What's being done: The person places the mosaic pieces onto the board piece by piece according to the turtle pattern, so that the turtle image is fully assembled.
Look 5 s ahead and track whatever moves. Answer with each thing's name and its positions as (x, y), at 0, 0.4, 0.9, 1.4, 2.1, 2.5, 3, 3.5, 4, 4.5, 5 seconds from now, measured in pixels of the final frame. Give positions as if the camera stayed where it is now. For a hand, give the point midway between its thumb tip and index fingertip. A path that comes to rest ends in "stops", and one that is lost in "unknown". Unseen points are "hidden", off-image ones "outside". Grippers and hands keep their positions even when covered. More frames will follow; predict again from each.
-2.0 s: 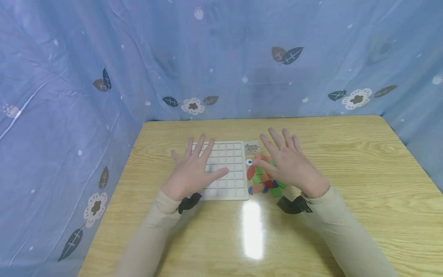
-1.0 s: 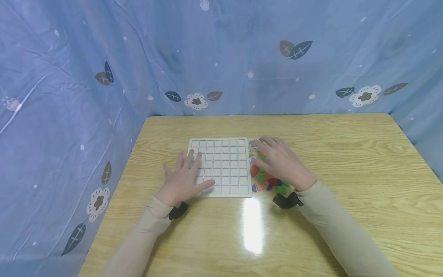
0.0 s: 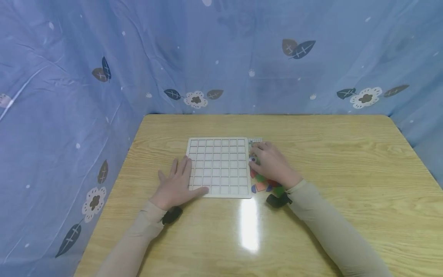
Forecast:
white eye tile: (253, 160) (253, 160) (253, 159) (252, 157) (229, 151) (215, 148) (201, 147) (193, 148) stops
right hand: (252, 158) (252, 158) (253, 159) (253, 159) (227, 153) (214, 149) (200, 149) (191, 149) stops

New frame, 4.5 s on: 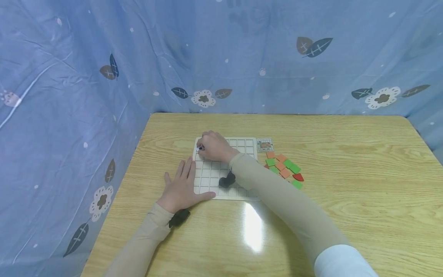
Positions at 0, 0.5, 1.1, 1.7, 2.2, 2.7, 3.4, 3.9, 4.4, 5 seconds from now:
right hand: (199, 149) (201, 148) (210, 148) (225, 154) (245, 160) (256, 169) (260, 176) (260, 178) (261, 178) (263, 177)

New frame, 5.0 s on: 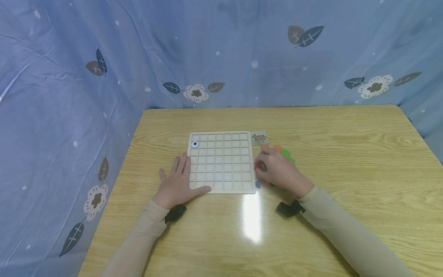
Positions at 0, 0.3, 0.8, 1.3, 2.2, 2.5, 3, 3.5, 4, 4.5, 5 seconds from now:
red quarter-circle tile: (260, 165) (262, 166) (260, 168) (261, 168) (254, 162) (235, 154) (215, 144) (204, 140) stops
right hand: (259, 170) (259, 170) (260, 174) (261, 172) (247, 164) (230, 158) (210, 145) (200, 144) stops

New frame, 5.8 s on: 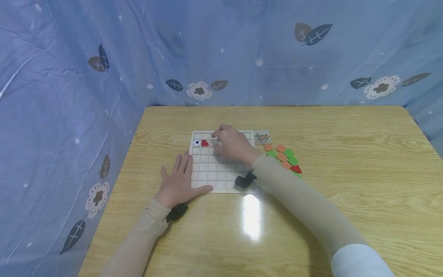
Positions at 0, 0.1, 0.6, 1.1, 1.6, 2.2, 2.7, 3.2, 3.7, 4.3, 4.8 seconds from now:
green square tile: (272, 154) (272, 154) (272, 154) (272, 154) (272, 154) (272, 154) (272, 153) (271, 152) (271, 152) (267, 149) (245, 146)
right hand: (213, 142) (218, 141) (243, 145) (260, 145) (265, 144) (270, 155) (269, 155) (271, 155) (271, 156) (264, 150) (241, 147)

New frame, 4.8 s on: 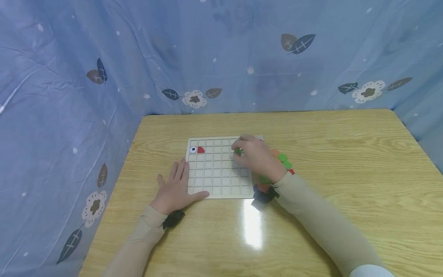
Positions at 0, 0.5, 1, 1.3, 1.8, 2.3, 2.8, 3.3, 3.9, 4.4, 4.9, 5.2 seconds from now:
green square tile: (239, 152) (215, 152) (200, 153) (197, 153) (192, 154) stops
right hand: (236, 153) (212, 154) (196, 155) (193, 155) (188, 157) (188, 158) (189, 159) (194, 159) (216, 163) (236, 166) (249, 166) (253, 167)

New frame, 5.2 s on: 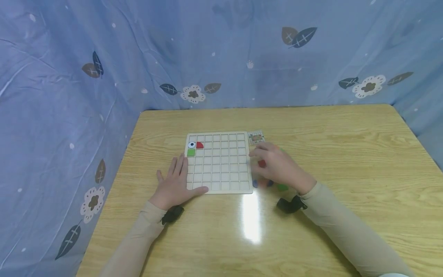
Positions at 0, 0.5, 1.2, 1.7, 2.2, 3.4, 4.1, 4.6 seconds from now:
green square tile: (265, 172) (265, 172) (264, 173) (264, 174) (262, 173) (217, 152) (202, 150) (200, 151)
right hand: (252, 163) (261, 175) (265, 178) (265, 177) (262, 176) (213, 155) (198, 153) (197, 154)

